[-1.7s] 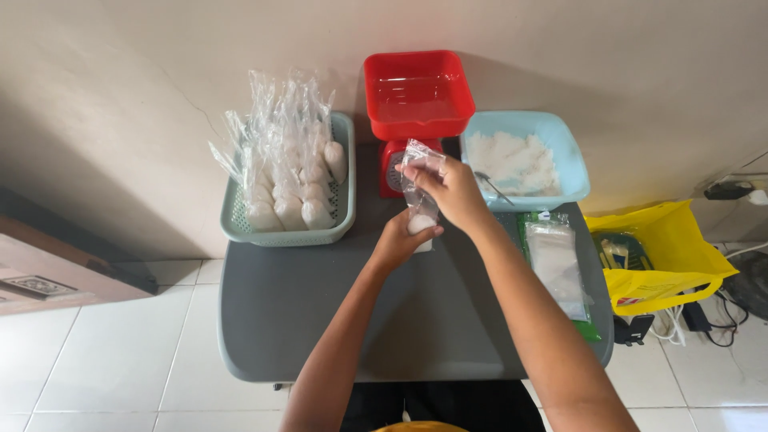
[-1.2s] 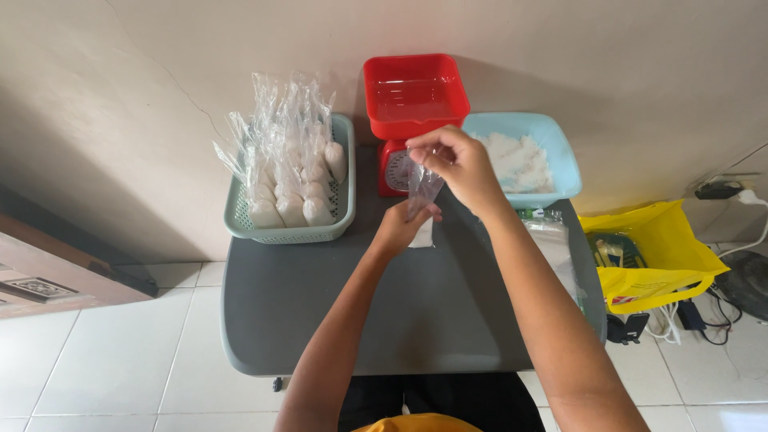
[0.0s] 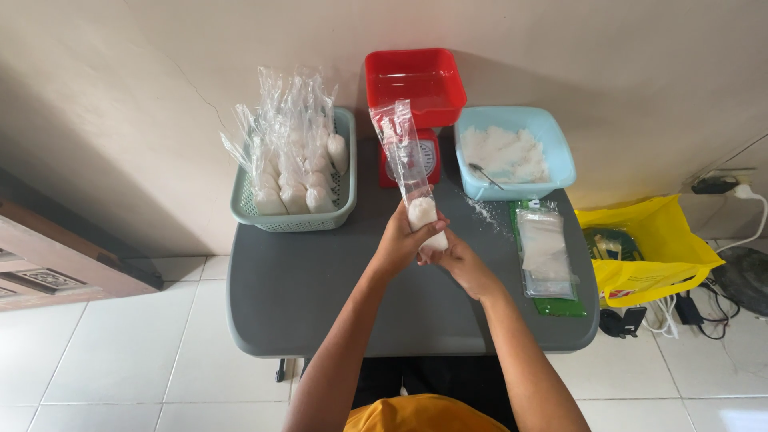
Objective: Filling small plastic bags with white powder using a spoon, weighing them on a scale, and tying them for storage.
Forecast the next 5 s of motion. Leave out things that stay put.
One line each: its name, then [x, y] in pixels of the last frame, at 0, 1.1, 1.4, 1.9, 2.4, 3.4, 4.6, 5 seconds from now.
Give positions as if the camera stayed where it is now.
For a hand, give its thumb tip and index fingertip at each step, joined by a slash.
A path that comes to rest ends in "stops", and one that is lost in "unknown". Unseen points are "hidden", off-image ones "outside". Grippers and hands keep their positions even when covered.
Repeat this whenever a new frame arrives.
small clear plastic bag of white powder: [425, 221] [417, 226] [423, 216] [425, 217] [437, 215] [431, 217] [429, 240] [428, 242]
left hand: [450, 223]/[438, 205] [430, 213]/[428, 204] [428, 184]/[435, 184] [403, 187]/[428, 185] [408, 189]/[428, 184] [410, 203]/[418, 186] [446, 223]/[434, 209] [422, 231]/[433, 226]
right hand: [416, 251]/[414, 237] [453, 219]/[432, 225] [448, 221]/[423, 227] [440, 237]/[436, 210] [481, 215]/[433, 212] [453, 223]/[444, 212] [449, 193]/[443, 192] [440, 211]/[440, 209]

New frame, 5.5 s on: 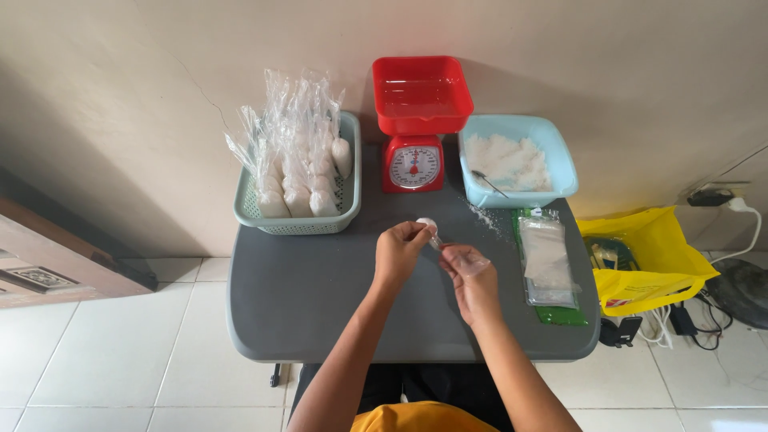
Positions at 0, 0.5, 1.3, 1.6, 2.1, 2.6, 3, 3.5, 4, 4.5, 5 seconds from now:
small clear plastic bag of white powder: [427, 229] [453, 291] [435, 228] [432, 227] [427, 226] [426, 227] [431, 234] [424, 235] [422, 235] [420, 236] [431, 238]
left hand: [433, 233]/[432, 232] [447, 257]/[446, 259] [419, 234]/[430, 237] [424, 237]/[433, 234] [417, 233]/[431, 224] [421, 233]/[432, 225] [432, 240]/[431, 234] [427, 220]/[424, 218] [427, 213]/[426, 211] [423, 207]/[426, 206] [437, 210]/[439, 207]
right hand: [447, 250]/[448, 253] [451, 236]/[454, 238] [436, 243]/[439, 235] [434, 247]/[437, 240] [432, 237]/[434, 233] [440, 229]/[442, 229] [440, 229]/[443, 220] [428, 221]/[427, 212] [425, 215]/[427, 214] [424, 220]/[422, 220] [431, 224]/[432, 224]

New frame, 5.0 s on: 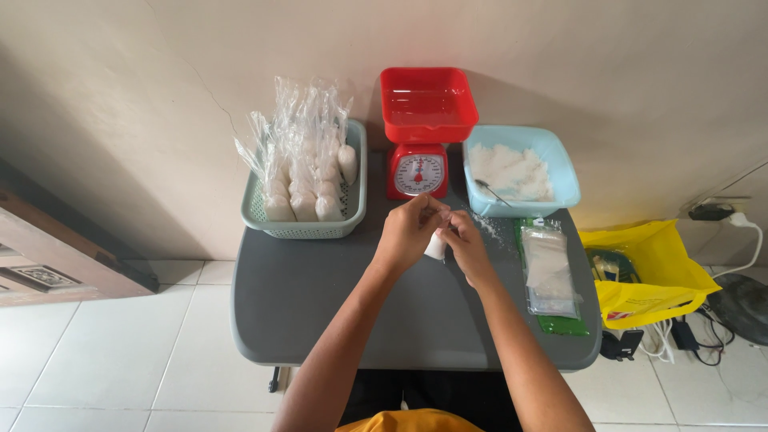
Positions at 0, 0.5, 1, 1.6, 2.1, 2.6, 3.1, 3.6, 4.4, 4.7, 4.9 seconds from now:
small clear plastic bag of white powder: [436, 245] [433, 247] [432, 254] [430, 255] [437, 242] [433, 239] [434, 235] [347, 170] [344, 176] stops
left hand: [443, 217]/[444, 214] [435, 215]/[437, 211] [440, 212]/[440, 210] [439, 248]/[421, 182] [459, 258]/[437, 240] [451, 245]/[431, 241] [448, 238]/[436, 225] [347, 148]/[332, 147] [342, 147]/[337, 151] [337, 124]/[326, 114] [431, 210]/[429, 195]
right hand: [435, 231]/[436, 231] [431, 234]/[434, 234] [433, 234]/[425, 234] [444, 227]/[433, 225] [438, 204]/[425, 224] [437, 193]/[421, 195] [439, 197]/[432, 192] [452, 222]/[450, 207] [449, 229]/[448, 217] [452, 226]/[451, 222] [472, 216]/[444, 211]

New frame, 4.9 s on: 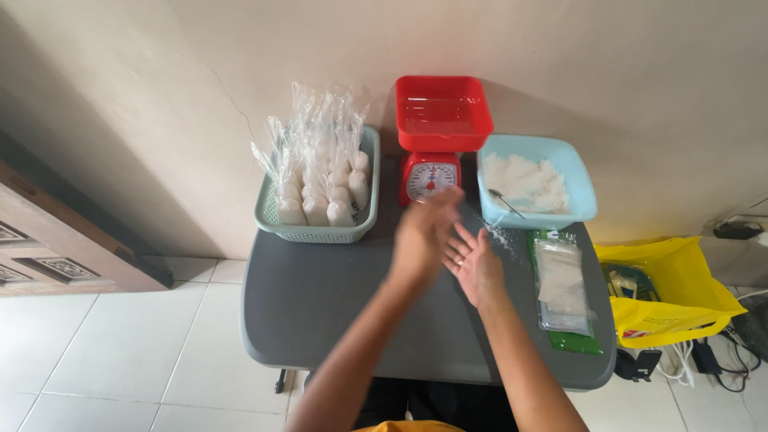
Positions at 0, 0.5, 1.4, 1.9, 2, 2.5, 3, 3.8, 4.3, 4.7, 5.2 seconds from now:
left hand: [444, 220]/[442, 205] [491, 253]/[492, 219] [434, 216]/[436, 220] [440, 242]/[432, 211] [429, 221]/[429, 218] [419, 217]/[439, 214] [406, 216]/[435, 223] [292, 273]/[289, 251] [306, 276]/[291, 256] [388, 287]/[357, 256] [498, 252]/[485, 231]
right hand: [485, 227]/[458, 220] [511, 213]/[458, 206] [444, 250]/[438, 225] [493, 226]/[441, 208] [479, 235]/[451, 194] [510, 232]/[527, 212] [452, 244]/[449, 200] [334, 307]/[327, 272] [339, 309]/[328, 276] [420, 252]/[426, 223] [522, 260]/[502, 228]

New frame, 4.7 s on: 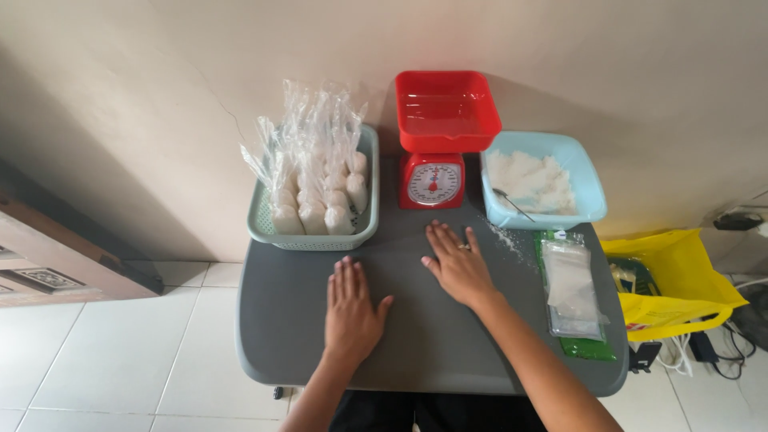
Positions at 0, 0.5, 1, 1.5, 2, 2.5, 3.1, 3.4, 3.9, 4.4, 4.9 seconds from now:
left hand: [390, 297]/[357, 265] [504, 258]/[488, 234] [535, 358]/[556, 331] [545, 306]/[549, 271] [503, 307]/[521, 279] [494, 252]/[498, 225] [513, 263]/[511, 231] [516, 258]/[505, 235] [528, 276]/[538, 245] [524, 271]/[522, 229] [485, 267]/[490, 230]
right hand: [422, 259]/[427, 228] [528, 265]/[507, 232] [547, 276]/[572, 255] [557, 270]/[574, 250] [560, 263]/[569, 247] [503, 278]/[497, 256] [525, 242]/[510, 227] [583, 243]/[532, 222] [562, 232]/[508, 224] [550, 235]/[509, 216] [552, 245]/[513, 228]

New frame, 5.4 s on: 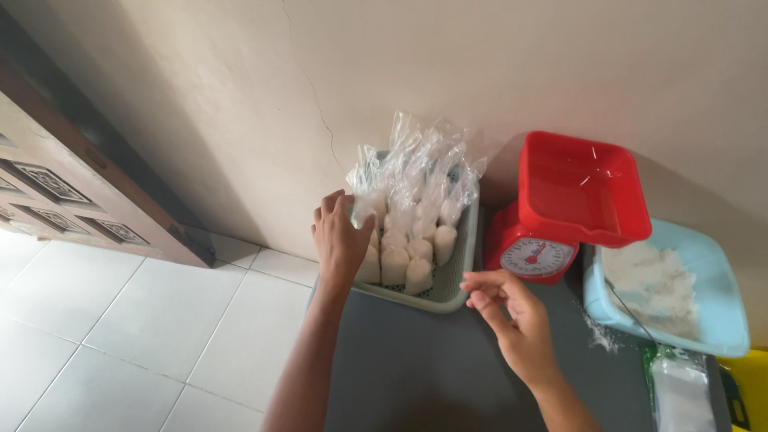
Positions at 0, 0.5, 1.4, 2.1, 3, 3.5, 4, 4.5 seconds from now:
left hand: [372, 217]/[353, 200] [368, 196]/[352, 200] [373, 171]/[363, 178] [400, 155]/[393, 151] [404, 243]/[404, 222] [408, 217]/[394, 199] [409, 203]/[394, 180] [408, 187]/[396, 182]
right hand: [477, 294]/[467, 280] [398, 220]/[385, 206] [401, 199]/[393, 189] [418, 234]/[423, 213] [440, 226]/[441, 195] [444, 231]/[459, 190] stops

